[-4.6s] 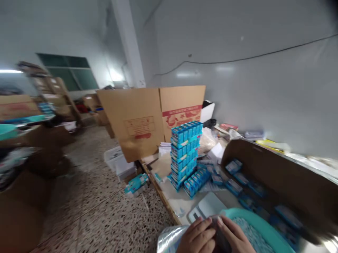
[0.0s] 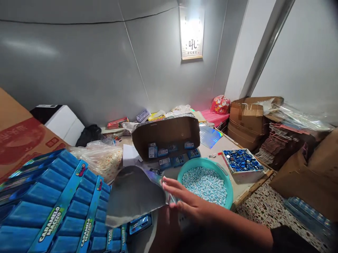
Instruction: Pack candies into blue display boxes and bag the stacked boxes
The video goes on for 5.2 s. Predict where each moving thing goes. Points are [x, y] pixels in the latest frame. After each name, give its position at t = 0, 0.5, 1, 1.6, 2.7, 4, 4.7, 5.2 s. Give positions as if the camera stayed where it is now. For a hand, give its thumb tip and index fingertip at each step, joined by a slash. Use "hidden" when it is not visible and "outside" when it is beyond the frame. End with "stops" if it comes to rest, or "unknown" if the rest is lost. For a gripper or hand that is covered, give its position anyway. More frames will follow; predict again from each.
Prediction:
holographic sticker sheet: [136, 195] [175, 180] [178, 194] [158, 181] [164, 209] [173, 217] [179, 227] [178, 220]
right hand: [174, 208]/[162, 189] [180, 181]/[170, 182] [177, 185]/[174, 180] [184, 212]/[172, 185] [174, 192]/[168, 196] [170, 200]/[168, 208] [172, 199]/[174, 205] [171, 198]/[171, 205]

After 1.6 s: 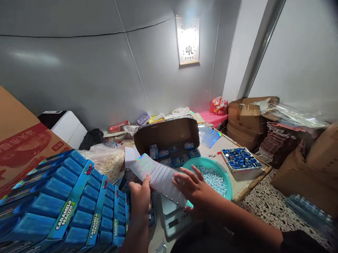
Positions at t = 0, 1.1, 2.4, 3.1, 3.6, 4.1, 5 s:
holographic sticker sheet: [160, 179] [166, 204] [175, 212] [180, 221] [180, 215] [181, 217] [196, 176]
small holographic seal sticker: hidden hidden hidden hidden hidden [171, 200] [147, 209]
left hand: [149, 172]/[143, 172] [161, 198]/[163, 186] [167, 202]/[168, 196] [170, 205]/[173, 196] [168, 209]/[170, 200] [170, 209]/[174, 206] [141, 208]/[139, 213]
right hand: [184, 205]/[172, 180] [175, 185]/[169, 190] [171, 194]/[169, 201] [173, 193]/[175, 198] [172, 192]/[172, 199] [174, 190]/[174, 195] [150, 212]/[150, 207]

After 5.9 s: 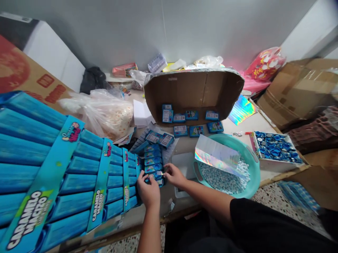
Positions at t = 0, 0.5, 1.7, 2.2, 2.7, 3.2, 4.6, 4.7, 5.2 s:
small holographic seal sticker: [159, 174] [158, 178] [156, 174] [158, 177] [157, 180] [154, 186] [157, 175] stops
left hand: [150, 175]/[144, 171] [152, 176]/[153, 173] [153, 171]/[139, 167] [149, 177]/[151, 172] [150, 177]/[152, 171] [155, 179]/[159, 175] [153, 171]/[153, 172] [153, 172]/[154, 173] [150, 174]/[149, 169]
right hand: [163, 175]/[162, 168] [164, 174]/[162, 173] [160, 173]/[163, 173] [163, 173]/[164, 174] [161, 173]/[163, 173] [156, 180]/[157, 181] [160, 174]/[163, 170] stops

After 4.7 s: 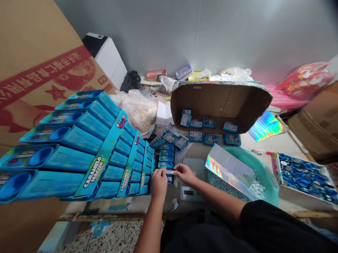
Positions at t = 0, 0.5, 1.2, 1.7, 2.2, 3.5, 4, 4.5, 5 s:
holographic sticker sheet: [230, 171] [230, 171] [228, 168] [218, 169] [191, 157] [138, 232] [144, 214] [180, 194] [196, 178]
small holographic seal sticker: [170, 172] [169, 172] [169, 182] [169, 182] [169, 182] hidden hidden hidden hidden
left hand: [165, 169]/[165, 170] [162, 169]/[162, 165] [177, 187]/[179, 186] [227, 187]/[221, 172] [197, 171]/[201, 170] [166, 244]/[162, 222] [170, 230]/[168, 211] [176, 233]/[174, 222] [184, 196]/[188, 193]
right hand: [172, 173]/[174, 170] [170, 171]/[174, 168] [215, 185]/[217, 176] [246, 187]/[245, 173] [211, 217]/[205, 189] unknown

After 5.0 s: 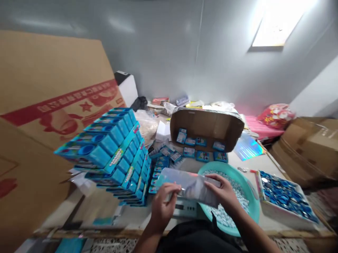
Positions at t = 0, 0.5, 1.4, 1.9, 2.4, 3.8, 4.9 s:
holographic sticker sheet: [187, 187] [217, 174] [220, 179] [220, 179] [209, 175] [192, 196] [192, 194]
small holographic seal sticker: [181, 190] [165, 176] [164, 173] [163, 175] [163, 175] hidden hidden
left hand: [176, 191]/[179, 189] [162, 172]/[160, 171] [161, 171]/[159, 170] [158, 173]/[159, 171] [183, 189]/[182, 181] [193, 195]/[199, 186] [191, 195]/[196, 189]
right hand: [206, 182]/[205, 179] [207, 173]/[201, 168] [166, 177]/[169, 180] [186, 170]/[186, 168] [218, 178]/[213, 178] [211, 199]/[204, 196] [205, 195]/[199, 193]

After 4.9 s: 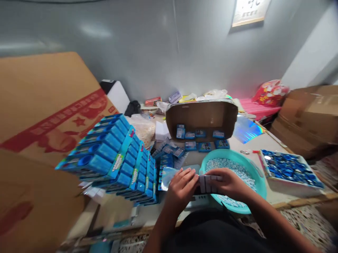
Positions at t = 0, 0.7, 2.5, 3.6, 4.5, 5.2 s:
holographic sticker sheet: [196, 183] [212, 167] [219, 161] [184, 162] [192, 181] [226, 154]
small holographic seal sticker: hidden [175, 181] [169, 168] hidden hidden hidden
left hand: [196, 184]/[199, 177] [170, 180]/[170, 180] [162, 163]/[160, 162] unknown
right hand: [208, 181]/[203, 180] [219, 165]/[218, 163] [169, 165]/[170, 169] [204, 184]/[193, 174] [209, 179]/[204, 186] [197, 159]/[193, 153]

